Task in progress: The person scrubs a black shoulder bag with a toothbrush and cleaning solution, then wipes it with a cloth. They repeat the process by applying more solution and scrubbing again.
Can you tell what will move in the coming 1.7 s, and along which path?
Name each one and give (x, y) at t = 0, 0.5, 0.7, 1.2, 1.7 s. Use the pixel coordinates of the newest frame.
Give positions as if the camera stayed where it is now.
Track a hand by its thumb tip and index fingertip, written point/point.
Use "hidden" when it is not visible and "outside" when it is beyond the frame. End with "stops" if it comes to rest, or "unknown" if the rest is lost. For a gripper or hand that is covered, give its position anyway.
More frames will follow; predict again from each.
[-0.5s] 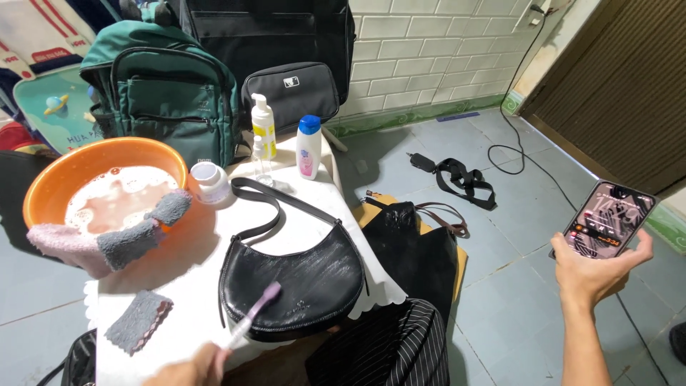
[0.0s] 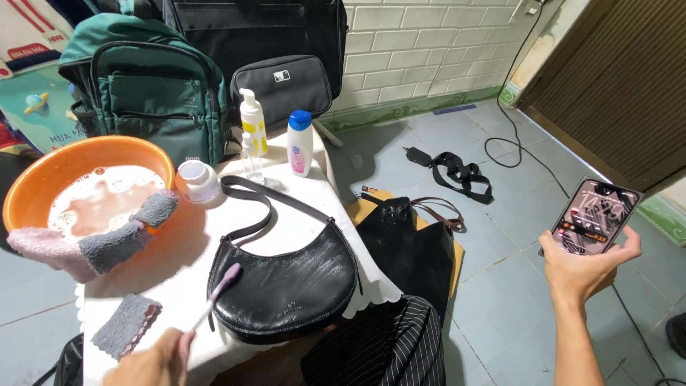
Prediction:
purple and white toothbrush: (213, 297) (239, 317) (222, 312) (224, 312) (240, 323)
smartphone: (594, 218) (584, 220) (583, 220) (577, 222) (568, 220)
left hand: (192, 343)/(188, 354) (201, 350)/(200, 361) (193, 346)/(186, 361) (196, 347)/(189, 361) (210, 353)/(206, 367)
right hand: (552, 238)/(621, 228) (542, 238)/(597, 232) (541, 240)/(593, 231) (537, 240)/(594, 232) (532, 240)/(590, 232)

